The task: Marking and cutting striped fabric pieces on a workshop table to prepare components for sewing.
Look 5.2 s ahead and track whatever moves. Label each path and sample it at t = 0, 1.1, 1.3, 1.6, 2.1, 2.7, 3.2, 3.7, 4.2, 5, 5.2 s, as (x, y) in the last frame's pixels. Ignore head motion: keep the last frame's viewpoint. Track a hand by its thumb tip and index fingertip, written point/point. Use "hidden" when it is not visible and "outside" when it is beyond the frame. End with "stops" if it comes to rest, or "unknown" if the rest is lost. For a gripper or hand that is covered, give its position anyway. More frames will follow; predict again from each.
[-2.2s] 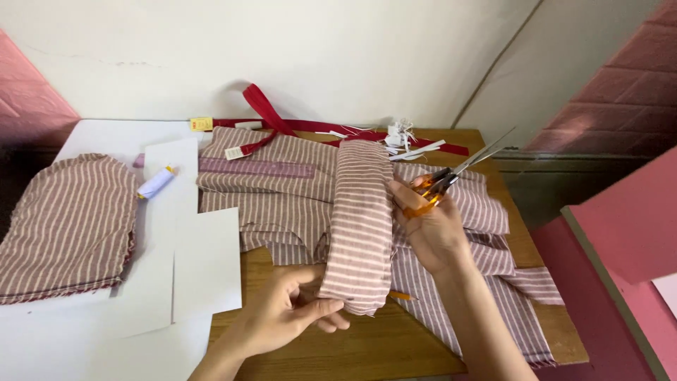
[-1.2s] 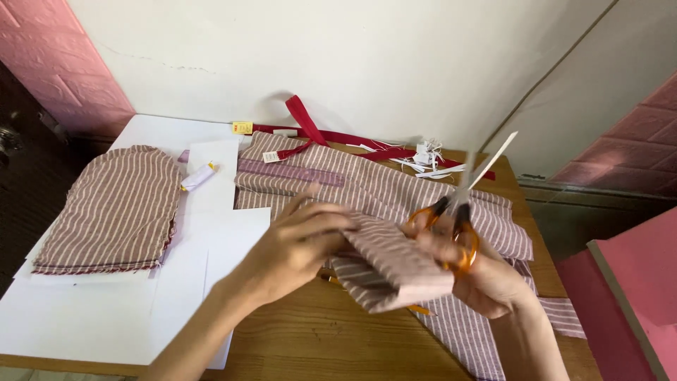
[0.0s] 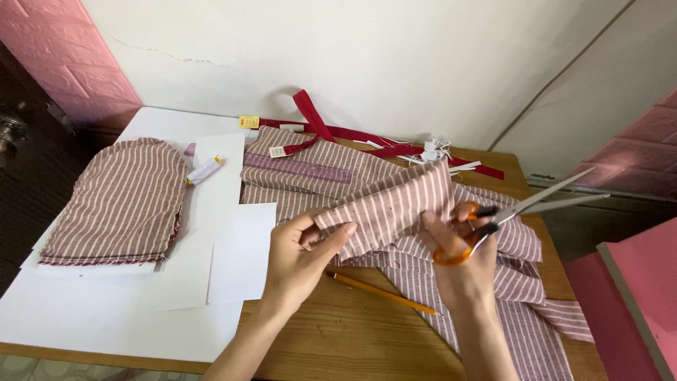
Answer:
folded rectangular striped fabric piece: (389, 212) (345, 224) (350, 217) (359, 210) (368, 204) (373, 194) (378, 197) (378, 203) (364, 215) stops
orange-handled scissors: (501, 218) (419, 262) (423, 260) (433, 253) (450, 245) (459, 254) (446, 247) (431, 261) (441, 250) stops
left hand: (350, 235)/(349, 222) (346, 205)/(337, 193) (354, 216)/(343, 204) (363, 252)/(348, 209) (362, 257)/(348, 208) (359, 239)/(337, 222) (359, 239)/(355, 237) (359, 229)/(340, 182) (360, 216)/(354, 199) (366, 251)/(360, 223) (372, 273)/(363, 251)
right hand: (433, 216)/(453, 220) (355, 276)/(391, 271) (359, 270)/(394, 267) (368, 264)/(401, 267) (387, 254)/(411, 249) (390, 248)/(418, 248) (383, 246)/(409, 251) (370, 259)/(404, 264) (383, 248)/(407, 252) (384, 248)/(407, 254) (388, 244)/(409, 249)

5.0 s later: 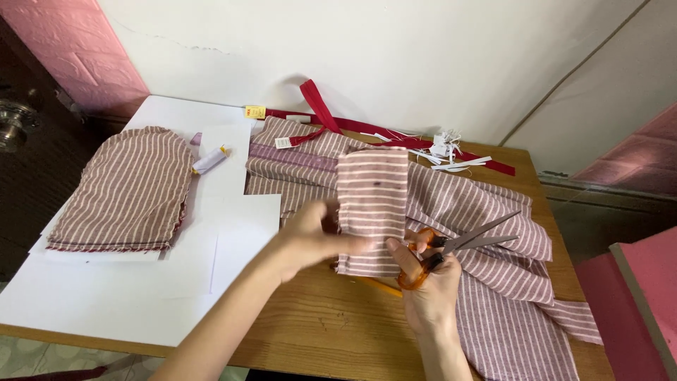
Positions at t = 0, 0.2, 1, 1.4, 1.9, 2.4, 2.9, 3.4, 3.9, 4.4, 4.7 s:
folded rectangular striped fabric piece: (372, 212) (376, 209) (358, 164) (360, 164) (367, 170) (364, 165) (363, 165) (358, 171) (362, 172) (356, 175) (365, 189)
orange-handled scissors: (450, 246) (451, 244) (387, 284) (388, 277) (387, 279) (390, 276) (393, 277) (389, 281) (391, 284) stops
left hand: (374, 247)/(368, 218) (379, 270)/(370, 247) (374, 238)/(369, 209) (372, 244)/(374, 216) (375, 242)/(372, 203) (376, 243)/(370, 203) (371, 237)/(363, 188) (370, 217)/(358, 173) (371, 216)/(368, 181) (367, 217)/(364, 185) (372, 233)/(368, 190)
right hand: (392, 244)/(415, 251) (396, 240)/(418, 246) (382, 294)/(355, 301) (388, 314)/(358, 296) (385, 316)/(362, 308) (404, 325)/(362, 318) (380, 316)/(383, 332) (389, 334)/(389, 342) (393, 334)/(389, 344) (392, 335)/(391, 349) (398, 337)/(379, 340)

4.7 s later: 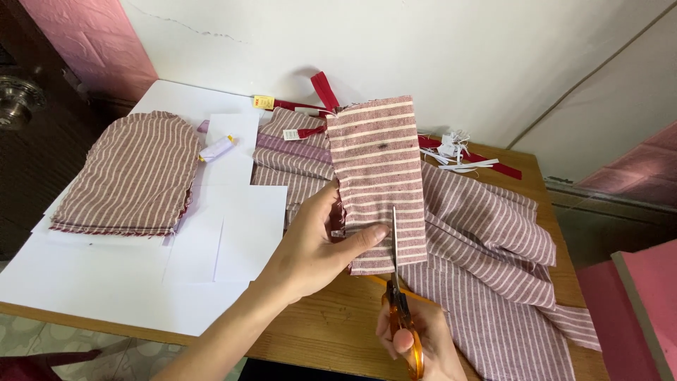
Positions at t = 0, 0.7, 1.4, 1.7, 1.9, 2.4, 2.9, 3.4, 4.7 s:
folded rectangular striped fabric piece: (379, 185) (375, 186) (385, 200) (383, 201) (392, 213) (388, 212) (386, 230) (386, 233) (390, 247)
left hand: (384, 229)/(380, 187) (378, 214)/(377, 180) (386, 224)/(382, 187) (384, 228)/(380, 188) (391, 237)/(384, 201) (387, 235)/(382, 195) (386, 232)/(379, 234) (386, 232)/(360, 243) (388, 234)/(351, 253)
right hand: (405, 334)/(382, 336) (396, 332)/(386, 345) (401, 326)/(390, 343) (391, 322)/(387, 341) (405, 327)/(383, 334) (393, 322)/(394, 345) (403, 334)/(398, 352) (397, 327)/(403, 353) (388, 329)/(390, 337)

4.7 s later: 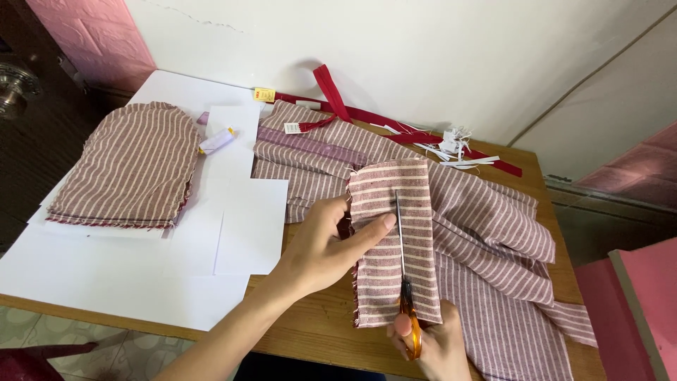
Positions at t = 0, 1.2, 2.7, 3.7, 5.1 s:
folded rectangular striped fabric piece: (394, 241) (404, 246) (361, 175) (349, 172) (352, 173)
orange-handled scissors: (404, 275) (416, 267) (396, 301) (396, 301) (388, 291)
left hand: (392, 228)/(354, 247) (382, 310)/(387, 285) (381, 250)/(372, 217) (373, 254)/(362, 219) (371, 242)/(356, 207)
right hand: (389, 323)/(391, 331) (412, 311)/(429, 298) (370, 353)/(408, 346) (362, 337)/(422, 357) (372, 332)/(394, 344)

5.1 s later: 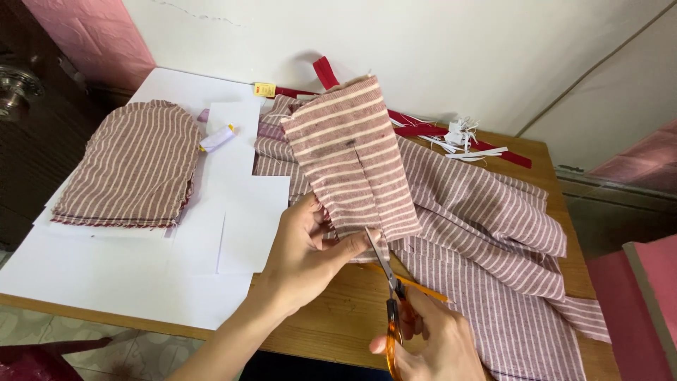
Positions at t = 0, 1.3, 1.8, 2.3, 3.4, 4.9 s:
folded rectangular striped fabric piece: (353, 169) (357, 158) (350, 153) (349, 161) (365, 194) (364, 204)
orange-handled scissors: (394, 288) (393, 286) (395, 282) (394, 285) (392, 283) (384, 271)
left hand: (374, 240)/(359, 204) (378, 233)/(362, 196) (372, 227)/(356, 187) (369, 228)/(355, 192) (376, 248)/(353, 177) (367, 230)/(362, 204)
right hand: (377, 330)/(400, 341) (375, 333)/(385, 324) (391, 325)/(388, 340) (391, 319)/(385, 338) (381, 315)/(380, 332) (365, 313)/(391, 329)

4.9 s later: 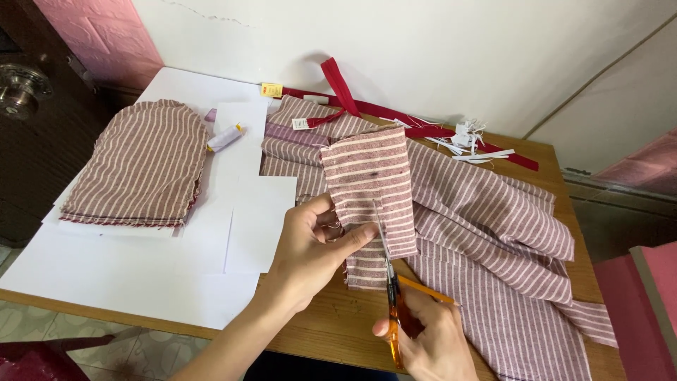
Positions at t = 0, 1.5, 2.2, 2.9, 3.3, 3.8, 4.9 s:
folded rectangular striped fabric piece: (372, 205) (382, 222) (381, 230) (377, 232) (375, 227) (383, 245) (387, 254)
left hand: (376, 231)/(370, 206) (379, 226)/(379, 222) (384, 234)/(380, 238) (381, 233)/(368, 249) (378, 226)/(376, 225) (386, 245)/(380, 248) (389, 256)/(376, 264)
right hand: (372, 315)/(397, 331) (380, 313)/(394, 331) (375, 309)/(386, 310) (379, 306)/(376, 294) (377, 308)/(379, 324) (383, 312)/(390, 326) (391, 308)/(385, 324)

